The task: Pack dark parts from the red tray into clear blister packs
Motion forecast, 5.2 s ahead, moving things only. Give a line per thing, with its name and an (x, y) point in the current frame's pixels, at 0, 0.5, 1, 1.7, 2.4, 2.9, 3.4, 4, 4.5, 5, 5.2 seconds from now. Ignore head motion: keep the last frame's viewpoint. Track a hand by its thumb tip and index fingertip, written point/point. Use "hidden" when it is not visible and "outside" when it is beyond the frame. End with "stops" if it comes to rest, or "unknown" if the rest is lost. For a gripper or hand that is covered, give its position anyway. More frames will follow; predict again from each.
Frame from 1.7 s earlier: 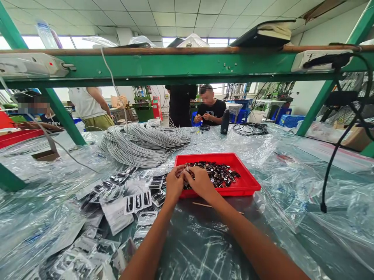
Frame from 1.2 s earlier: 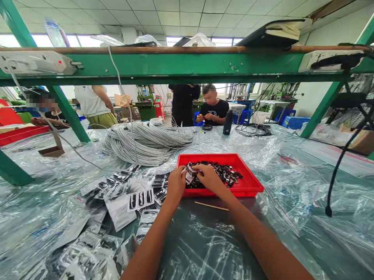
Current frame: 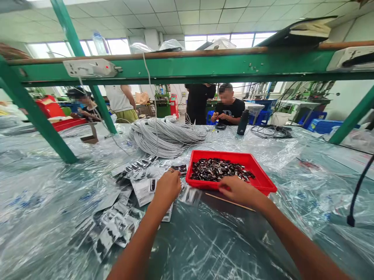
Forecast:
thin wooden stick: (230, 201) (242, 201) (262, 207) (223, 202) (226, 194) (233, 188) (243, 194) (247, 208) stops
clear blister pack: hidden (163, 181) (223, 237) (215, 223) (217, 221) (221, 219) (222, 220) (209, 165) (210, 160) (210, 156) (212, 156)
left hand: (175, 177)/(178, 177) (161, 183)/(161, 187) (222, 252)/(212, 231) (220, 231)/(216, 223) (222, 227)/(213, 212) (222, 228)/(213, 215) (225, 223)/(214, 213) (206, 164)/(205, 163) (208, 160)/(207, 159) (209, 159)/(209, 153) (211, 160)/(211, 155)
right hand: (221, 188)/(219, 190) (245, 202)/(243, 205) (246, 190)/(240, 211) (213, 192)/(212, 214) (215, 187)/(219, 204) (222, 179)/(226, 194) (235, 200)/(242, 206) (208, 171)/(206, 160) (215, 162)/(212, 162) (208, 159)/(206, 160) (213, 159)/(209, 161)

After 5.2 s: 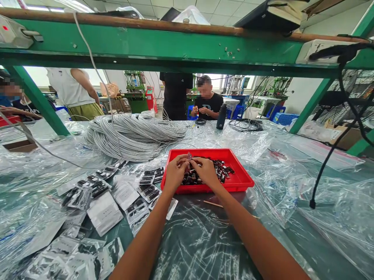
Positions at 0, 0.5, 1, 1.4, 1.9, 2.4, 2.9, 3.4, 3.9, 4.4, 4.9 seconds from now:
thin wooden stick: (228, 208) (228, 208) (228, 208) (228, 208) (228, 208) (228, 208) (228, 208) (228, 208) (244, 206) (257, 221) (204, 197)
clear blister pack: (189, 159) (185, 164) (186, 164) (186, 159) (186, 159) (158, 177) (144, 263) (144, 263) (144, 263) hidden hidden
clear blister pack: hidden hidden hidden hidden hidden hidden hidden (172, 248) (192, 267) (187, 204) (199, 220)
left hand: (189, 162)/(189, 157) (184, 161)/(184, 158) (181, 164)/(181, 163) (185, 162)/(185, 160) (185, 162)/(183, 158) (149, 178)/(153, 170) (126, 226)/(133, 219) (134, 225)/(146, 209) outside/(190, 269) (189, 230)/(186, 196) (198, 241)/(197, 215)
right hand: (192, 161)/(188, 163) (192, 166)/(187, 164) (192, 169)/(186, 164) (187, 167)/(183, 160) (192, 166)/(188, 164) (201, 167)/(194, 165) (195, 200)/(186, 200) (234, 221)/(226, 215) (247, 212)/(239, 210) (235, 207)/(239, 217) (194, 185)/(196, 206)

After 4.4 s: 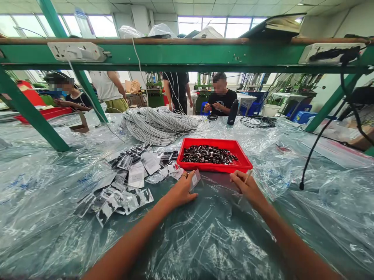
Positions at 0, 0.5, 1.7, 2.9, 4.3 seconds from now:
thin wooden stick: (244, 184) (207, 166) (214, 167) (216, 169) (215, 186)
clear blister pack: (195, 180) (203, 192) (206, 192) (206, 192) (196, 145)
left hand: (195, 192)/(194, 170) (201, 200)/(201, 184) (200, 198)/(200, 185) (205, 195)/(201, 186) (198, 142)/(194, 139)
right hand: (229, 173)/(232, 183) (201, 156)/(201, 172) (203, 161)/(207, 175) (204, 162)/(207, 175) (196, 143)/(196, 144)

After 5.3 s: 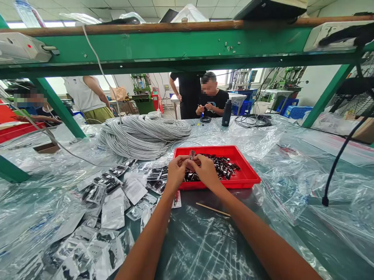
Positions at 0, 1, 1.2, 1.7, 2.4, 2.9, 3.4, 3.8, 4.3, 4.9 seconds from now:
thin wooden stick: (217, 211) (217, 211) (217, 211) (217, 211) (217, 211) (249, 198) (210, 185) (207, 197) (198, 194) (205, 203)
clear blister pack: (192, 157) (186, 155) (189, 155) (183, 157) (150, 222) stops
clear blister pack: (113, 210) (113, 210) (113, 210) (113, 210) (102, 221) (200, 222) (203, 213) (201, 213) stops
left hand: (190, 159)/(190, 158) (183, 160)/(184, 154) (186, 161)/(189, 159) (179, 164)/(182, 160) (118, 213)/(108, 202) (193, 216)/(196, 204) (207, 225)/(200, 199) (207, 222)/(200, 199) (205, 224)/(198, 210) (203, 231)/(196, 210)
right hand: (189, 160)/(190, 162) (191, 165)/(188, 159) (189, 166)/(187, 159) (199, 166)/(192, 165) (232, 217)/(227, 215) (241, 206)/(251, 211) (200, 179)/(210, 191) (198, 191)/(211, 203) (191, 185)/(201, 199) (197, 189)/(210, 203)

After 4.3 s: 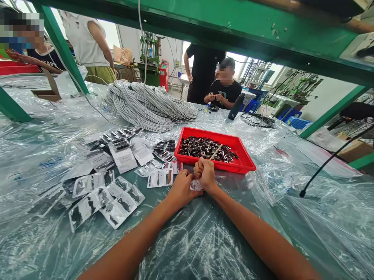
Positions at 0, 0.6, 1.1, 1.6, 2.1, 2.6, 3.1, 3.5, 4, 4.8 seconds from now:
thin wooden stick: (209, 162) (219, 166) (201, 166) (214, 169) (225, 186) stops
clear blister pack: (196, 184) (197, 184) (190, 183) (198, 178) (191, 151) (200, 138) (196, 138) (193, 140) (195, 141) (190, 138)
left hand: (200, 193)/(195, 181) (198, 197)/(194, 181) (195, 190)/(193, 184) (197, 189)/(195, 175) (192, 152)/(188, 149) (200, 134)/(196, 135) (196, 136)/(192, 138) (199, 139)/(194, 139) (201, 138)/(197, 141) (198, 139)/(191, 139)
right hand: (198, 158)/(204, 171) (204, 161)/(212, 175) (193, 161)/(198, 174) (212, 175)/(219, 181) (195, 161)/(190, 150) (204, 139)/(200, 140) (197, 145)/(193, 138) (197, 143)/(196, 139) (198, 144)/(196, 139) (199, 146)/(195, 139)

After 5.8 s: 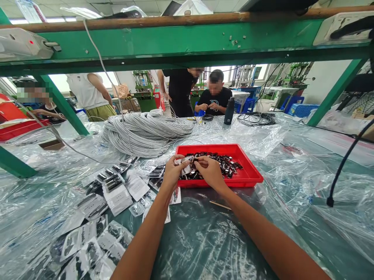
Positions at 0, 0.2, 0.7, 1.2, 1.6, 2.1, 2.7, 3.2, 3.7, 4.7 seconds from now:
thin wooden stick: (231, 209) (231, 209) (231, 209) (235, 213) (241, 207) (259, 214) (221, 207) (225, 207) (217, 215) (218, 211)
clear blister pack: (185, 163) (179, 161) (171, 196) stops
clear blister pack: hidden hidden hidden (120, 195) (190, 230) (212, 227) (211, 228) (209, 227) (207, 229) (210, 232)
left hand: (190, 160)/(183, 158) (182, 157)/(174, 156) (131, 218)/(134, 206) (120, 209)/(119, 189) (198, 230)/(173, 218) (214, 243)/(209, 220) (219, 239)/(209, 219) (213, 240)/(205, 220) (213, 238)/(206, 222) (215, 243)/(208, 226)
right hand: (195, 162)/(193, 162) (203, 158)/(201, 153) (228, 209)/(224, 205) (233, 208)/(233, 211) (236, 203)/(238, 205) (248, 189)/(252, 213) (209, 198)/(222, 216) (212, 194)/(222, 213) (203, 203)/(213, 222) (204, 201)/(215, 219)

